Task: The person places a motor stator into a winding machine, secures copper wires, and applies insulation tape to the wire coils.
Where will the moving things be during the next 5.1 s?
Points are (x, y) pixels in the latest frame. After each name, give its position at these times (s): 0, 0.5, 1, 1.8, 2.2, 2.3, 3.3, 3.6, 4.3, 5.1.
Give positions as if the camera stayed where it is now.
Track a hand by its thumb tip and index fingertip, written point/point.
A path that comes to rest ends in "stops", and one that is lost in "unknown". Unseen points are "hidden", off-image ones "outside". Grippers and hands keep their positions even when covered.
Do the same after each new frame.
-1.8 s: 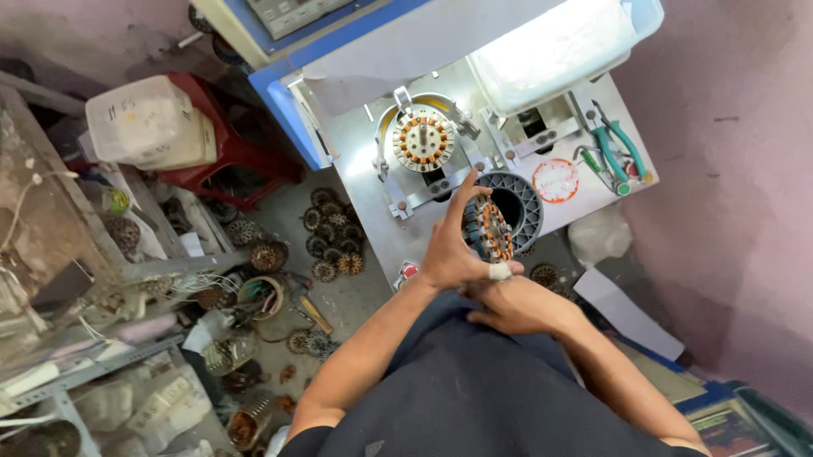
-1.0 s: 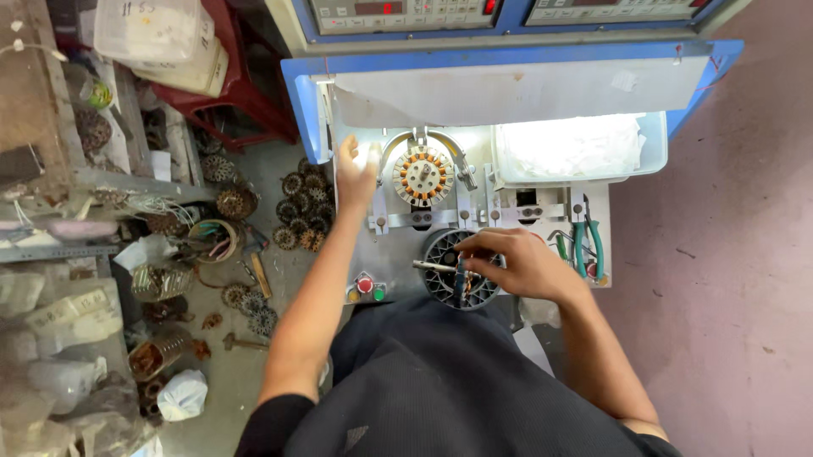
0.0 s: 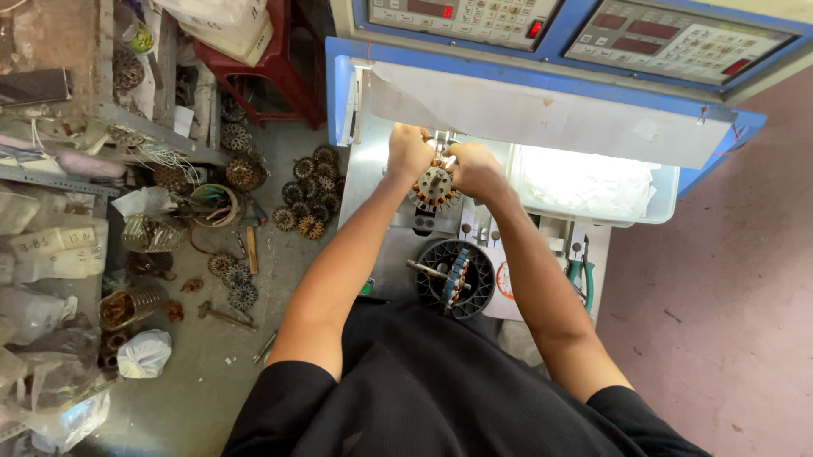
left hand: (427, 145)/(428, 140) (416, 144)/(408, 137) (429, 138)/(405, 128) (419, 134)/(408, 125) (422, 141)/(410, 126) (422, 135)/(413, 123) (413, 135)/(410, 136) (415, 135)/(408, 114) (425, 121)/(425, 110) (425, 128)/(428, 128)
right hand: (455, 166)/(444, 156) (456, 156)/(452, 141) (456, 153)/(454, 139) (454, 155)/(451, 140) (450, 151)/(436, 131) (459, 156)/(435, 139) (450, 153)/(428, 145) (450, 153)/(433, 145) (437, 147)/(448, 142) (439, 154)/(441, 153)

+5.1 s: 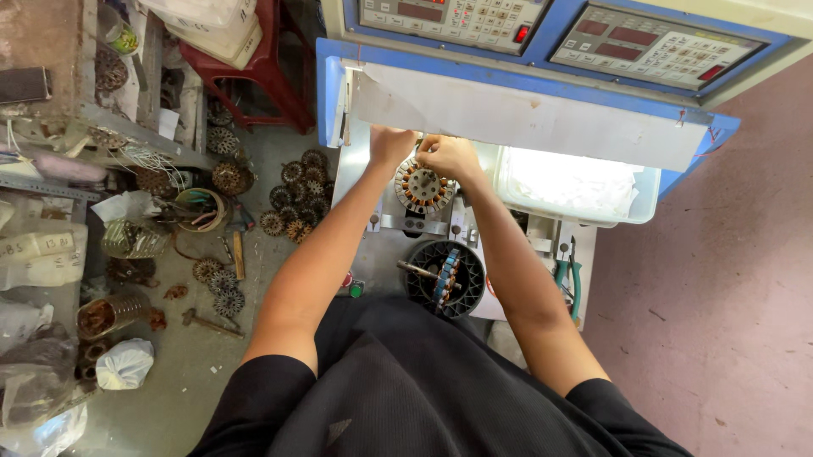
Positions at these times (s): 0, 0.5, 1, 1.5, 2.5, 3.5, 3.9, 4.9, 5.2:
left hand: (406, 130)/(410, 129) (419, 138)/(418, 139) (397, 175)/(401, 142) (431, 230)/(445, 214) (441, 315)/(435, 303) (462, 305)/(479, 304) (436, 272)/(442, 241) (423, 231)/(431, 239) (438, 214)/(446, 205)
right hand: (421, 156)/(423, 155) (435, 151)/(422, 146) (451, 212)/(420, 199) (458, 201)/(449, 196) (460, 313)/(455, 306) (484, 240)/(476, 245) (535, 222)/(537, 209) (486, 267)/(500, 269) (445, 238)/(442, 239)

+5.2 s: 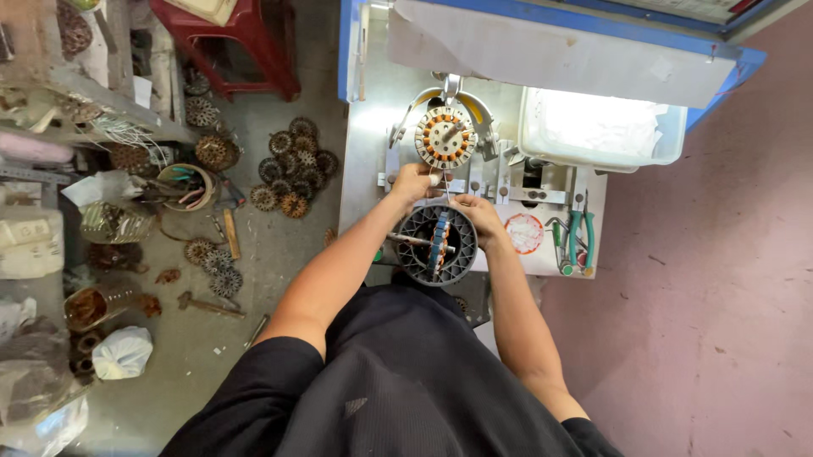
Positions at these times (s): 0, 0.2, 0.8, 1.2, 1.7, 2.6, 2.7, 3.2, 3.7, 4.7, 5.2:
white copper-wound stator with shaft: (446, 137) (446, 137) (446, 137) (446, 137) (446, 137) (448, 136) (450, 136) (469, 117) (596, 220) (483, 303) (449, 250)
thin metal hex key: (448, 193) (448, 192) (449, 191) (457, 182) (471, 220) (480, 207) (481, 206) (486, 197) stops
left hand: (441, 177)/(448, 167) (441, 175)/(444, 163) (440, 170)/(444, 161) (439, 173)/(440, 160) (430, 185)/(434, 187) (418, 233)/(428, 215) (416, 231)/(428, 216) (419, 227)/(430, 212) (413, 216)/(424, 205) (431, 211)/(415, 175) (450, 210)/(442, 184)
right hand: (449, 200)/(446, 202) (463, 190)/(450, 196) (453, 191)/(447, 200) (462, 182)/(459, 194) (475, 225)/(476, 227) (453, 123)/(460, 135) (455, 123)/(461, 134) (493, 101)/(501, 112) (608, 212)/(615, 220) (491, 299)/(497, 295) (445, 255)/(455, 256)

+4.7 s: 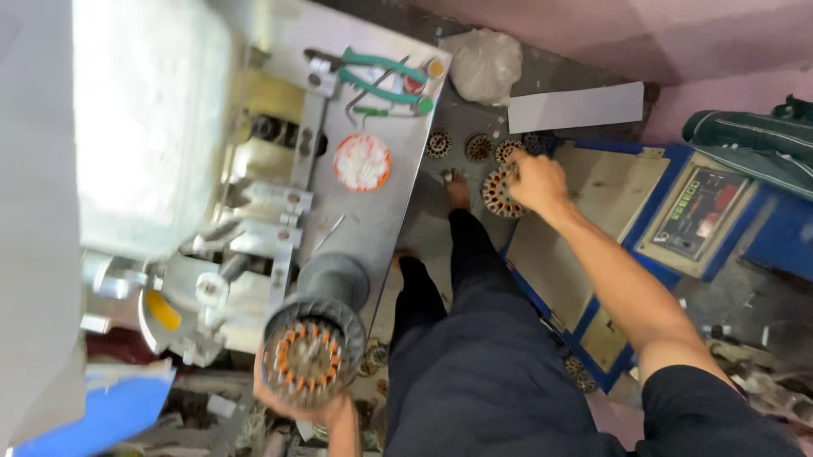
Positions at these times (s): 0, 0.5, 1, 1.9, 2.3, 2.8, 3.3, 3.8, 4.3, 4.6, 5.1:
white copper-wound stator with shaft: (507, 190) (439, 138) (437, 130) hidden hidden hidden hidden hidden hidden hidden hidden
rusty unwound stator with shaft: (309, 293) (309, 293) (309, 293) (309, 293) (309, 293) (387, 41) (359, 213) (264, 230) (223, 192) (227, 175) (242, 174)
left hand: (326, 330)/(273, 321) (357, 230)/(319, 226) (351, 226)/(318, 222) (448, 272)/(426, 247) (466, 326)/(416, 285) (471, 334)/(410, 305) (399, 271)/(371, 271) (292, 321)/(253, 303) (234, 234)/(208, 230) (227, 208)/(227, 194) (218, 198)/(228, 188)
right hand: (509, 179)/(509, 164) (441, 147)/(450, 133) (462, 192)/(464, 184) (467, 240)/(469, 238) (435, 153)/(442, 148) (386, 66)/(391, 93) (397, 271)/(405, 283) (307, 291)/(350, 297) (215, 227)/(255, 228) (224, 206)/(259, 215) (259, 182)/(282, 174)

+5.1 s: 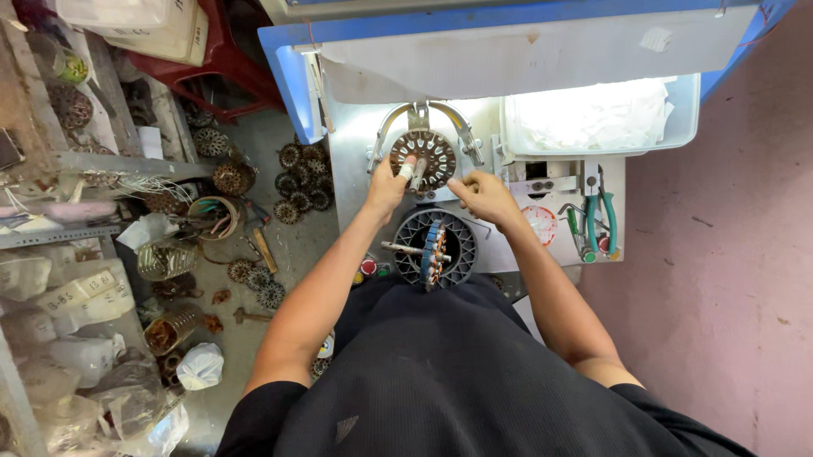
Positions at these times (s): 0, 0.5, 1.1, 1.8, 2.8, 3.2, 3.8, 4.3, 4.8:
rusty unwound stator with shaft: (422, 160) (424, 150) (422, 151) (417, 152) (417, 152) (417, 152) (427, 148) stops
thin metal hex key: (480, 226) hidden hidden (453, 207) (433, 202) (439, 187) (450, 185) (451, 177) (453, 176)
left hand: (413, 159)/(416, 159) (414, 153)/(422, 156) (414, 150)/(420, 156) (398, 178)/(413, 177) (418, 173)/(427, 168) (420, 184)/(421, 172) (442, 187)/(410, 125) stops
right hand: (449, 182)/(454, 190) (445, 160)/(435, 163) (453, 175)/(442, 180) (458, 218)/(462, 217) (440, 210)/(442, 199) (446, 206)/(447, 194) (467, 186)/(461, 191) (473, 178)/(465, 189) (469, 173)/(465, 184)

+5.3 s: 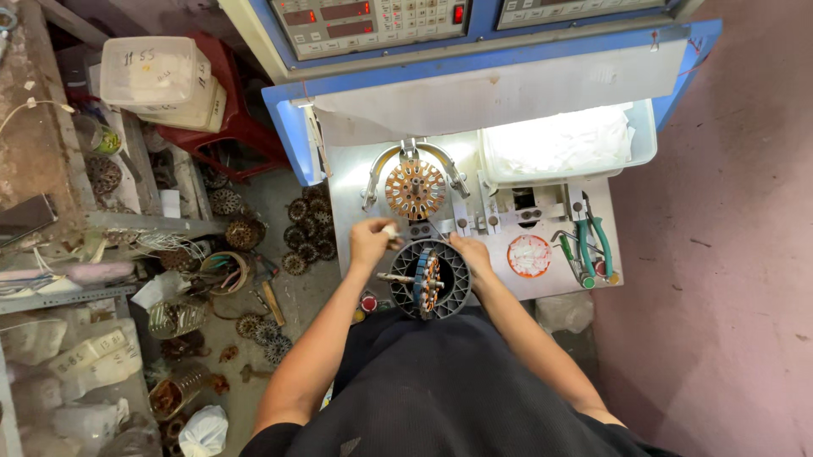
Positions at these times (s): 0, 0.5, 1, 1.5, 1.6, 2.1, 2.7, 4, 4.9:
left hand: (397, 225)/(397, 217) (421, 212)/(426, 209) (421, 209)/(424, 207) (421, 209)/(423, 207) (422, 209)/(423, 207) (424, 210)/(429, 209) (422, 213)/(424, 209) (422, 215)/(423, 212) (418, 240)/(401, 198)
right hand: (453, 232)/(444, 242) (441, 237)/(434, 248) (441, 238)/(438, 247) (442, 235)/(440, 245) (442, 235)/(440, 245) (445, 234)/(443, 246) (445, 233)/(446, 241) (448, 228)/(453, 231) (448, 243)/(453, 225)

